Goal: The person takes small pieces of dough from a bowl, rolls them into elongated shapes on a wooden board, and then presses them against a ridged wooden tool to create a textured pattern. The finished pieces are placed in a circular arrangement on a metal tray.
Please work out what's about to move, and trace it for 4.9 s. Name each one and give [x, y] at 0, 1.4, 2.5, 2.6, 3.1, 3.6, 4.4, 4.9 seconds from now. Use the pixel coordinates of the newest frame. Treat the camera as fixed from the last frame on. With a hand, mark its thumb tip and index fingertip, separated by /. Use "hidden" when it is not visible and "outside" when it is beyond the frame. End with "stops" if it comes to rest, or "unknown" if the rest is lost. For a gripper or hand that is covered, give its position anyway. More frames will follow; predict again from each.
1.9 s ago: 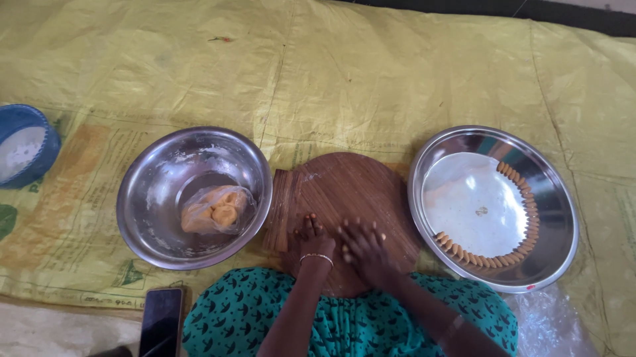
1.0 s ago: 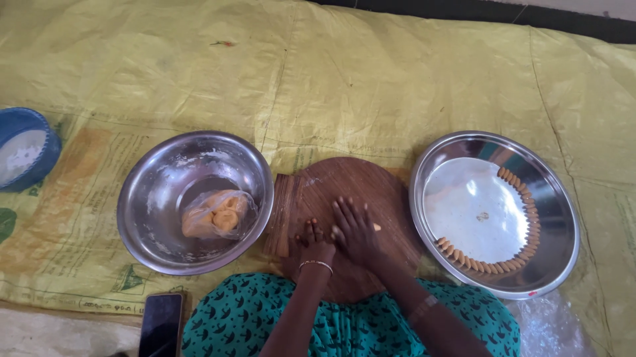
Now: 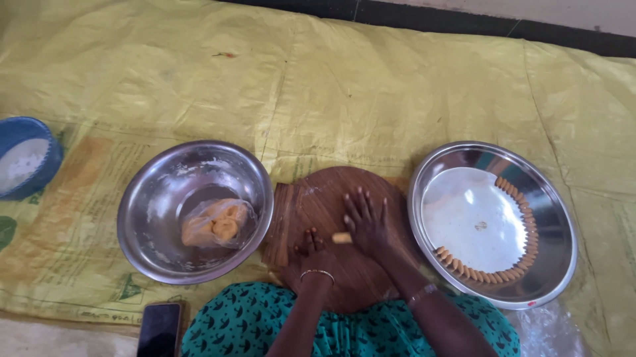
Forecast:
orange dough log: [353, 237] [356, 282] [362, 287] [370, 287] [355, 275] [364, 258] [362, 260] [359, 265]
left hand: [325, 259]/[321, 240] [325, 264]/[323, 251] [322, 274]/[318, 255] [334, 280]/[329, 265] [365, 267]/[362, 251] [357, 254]/[351, 251] [360, 258]/[358, 256] [345, 244]/[347, 229]
right hand: [343, 219]/[347, 194] [359, 283]/[366, 252] [370, 275]/[366, 254] [376, 265]/[374, 248] [372, 260]/[366, 255] [362, 260]/[357, 248] [365, 261]/[361, 263] [377, 249]/[369, 257]

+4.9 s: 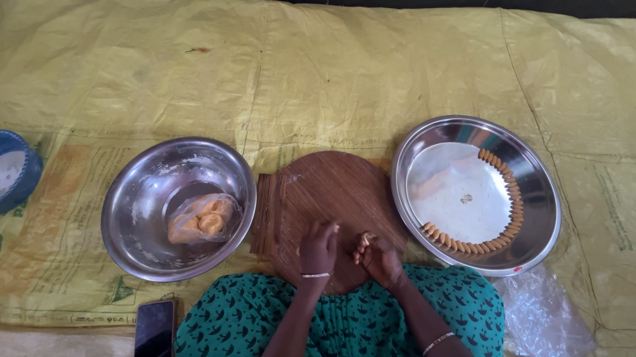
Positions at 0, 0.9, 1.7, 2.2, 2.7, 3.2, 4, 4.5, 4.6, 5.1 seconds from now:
orange dough log: [335, 249] [319, 261] stops
small dough ball: [365, 239] [349, 245] hidden hidden hidden hidden hidden hidden hidden hidden
left hand: [335, 233]/[336, 217] [349, 238]/[348, 231] [291, 228]/[317, 208] [284, 226]/[311, 205] [266, 224]/[302, 200] [279, 223]/[306, 202] [320, 234]/[343, 217] [306, 235]/[337, 214] [303, 234]/[329, 219] [282, 233]/[311, 213]
right hand: [368, 235]/[361, 243] [388, 222]/[359, 228] [310, 270]/[312, 235] [302, 270]/[301, 240] [292, 273]/[287, 243] [302, 266]/[302, 234] [314, 223]/[316, 198] [305, 244]/[300, 216] [311, 234]/[310, 209] [321, 280]/[314, 255]

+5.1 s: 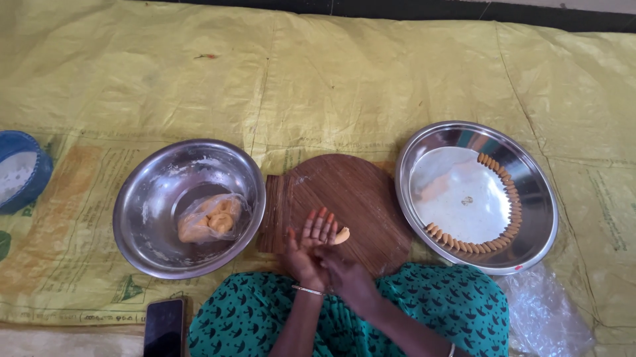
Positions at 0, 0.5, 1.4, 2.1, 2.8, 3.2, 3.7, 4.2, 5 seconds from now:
orange dough log: [340, 237] [340, 237] [333, 240] [336, 236] [332, 248] [332, 241] [331, 237] [339, 242] [351, 250]
left hand: [286, 231]/[314, 212] [295, 227]/[320, 215] [291, 224]/[316, 213] [344, 229]/[344, 226] [342, 229]/[344, 232] [337, 225]/[337, 219] [344, 229]/[343, 230] [337, 226]/[335, 223] [336, 224]/[340, 226]
right hand: [326, 276]/[319, 251] [372, 222]/[374, 215] [347, 253]/[342, 228] [345, 237]/[343, 225] [348, 228]/[347, 225] [344, 239]/[340, 223] [347, 238]/[348, 234] [368, 223]/[358, 219] [355, 234]/[347, 225]

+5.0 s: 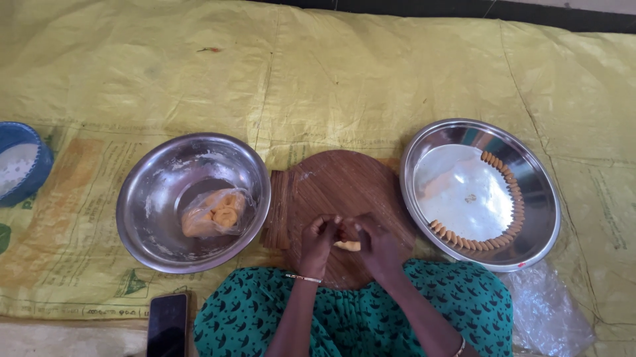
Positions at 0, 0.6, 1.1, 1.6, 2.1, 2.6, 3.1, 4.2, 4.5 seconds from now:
small dough ball: hidden hidden hidden hidden hidden hidden hidden [364, 216] [379, 214]
left hand: [338, 218]/[343, 221] [311, 225]/[335, 204] [317, 223]/[340, 203] [316, 223]/[340, 203] [318, 222]/[346, 204] [287, 219]/[327, 198] [310, 224]/[334, 208] [353, 228]/[343, 216] [347, 246]/[345, 227]
right hand: [358, 228]/[350, 219] [309, 242]/[321, 213] [314, 242]/[319, 213] [316, 239]/[321, 208] [312, 251]/[316, 217] [298, 258]/[294, 225] [320, 238]/[314, 214] [364, 223]/[364, 212] [379, 220]/[380, 211]

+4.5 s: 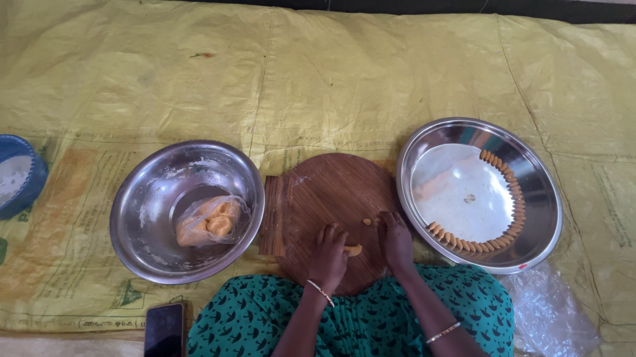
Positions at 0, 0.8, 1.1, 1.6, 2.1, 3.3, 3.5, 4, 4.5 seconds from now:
orange dough log: [351, 250] [349, 243] [338, 228] [332, 229] [333, 273] [338, 234] [337, 233] [334, 233] [338, 237]
left hand: [348, 252]/[345, 232] [341, 247]/[342, 237] [340, 234]/[339, 223] [326, 222]/[301, 211] [329, 228]/[331, 218] [345, 234]/[346, 228] [344, 232]/[346, 229] [345, 234]/[345, 230] [347, 234]/[347, 235]
right hand: [379, 225]/[380, 215] [358, 244]/[356, 234] [359, 229]/[356, 216] [349, 236]/[351, 223] [351, 237]/[345, 228] [348, 238]/[345, 227] [350, 231]/[344, 223] [354, 244]/[346, 226] [353, 232]/[350, 239]

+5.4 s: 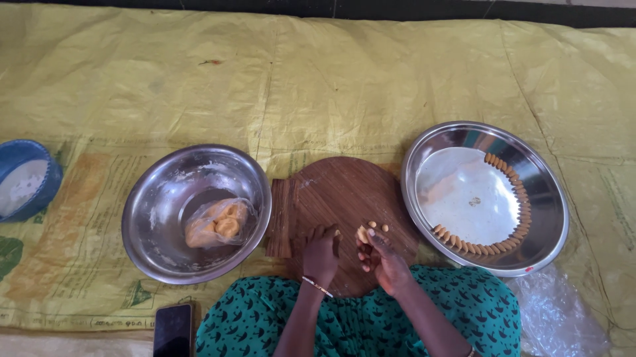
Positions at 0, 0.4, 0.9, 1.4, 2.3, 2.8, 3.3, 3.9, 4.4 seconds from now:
orange dough log: [336, 234] [328, 243] [318, 257] [318, 257] [318, 257] [318, 257] hidden hidden hidden
small dough ball: [362, 234] [361, 235] hidden hidden hidden hidden hidden [347, 231] [348, 230]
left hand: [337, 237]/[336, 226] [355, 238]/[360, 229] [343, 231]/[358, 228] [325, 226]/[353, 215] [328, 229]/[360, 215] [330, 231]/[356, 217] [321, 235]/[348, 221] [338, 232]/[344, 218] [343, 231]/[346, 227]
right hand: [370, 233]/[363, 239] [365, 238]/[361, 242] [355, 210]/[348, 195] [319, 225]/[324, 198] [319, 232]/[337, 203] [331, 232]/[332, 210] [326, 238]/[324, 214] [349, 236]/[349, 225] [350, 237]/[351, 224]

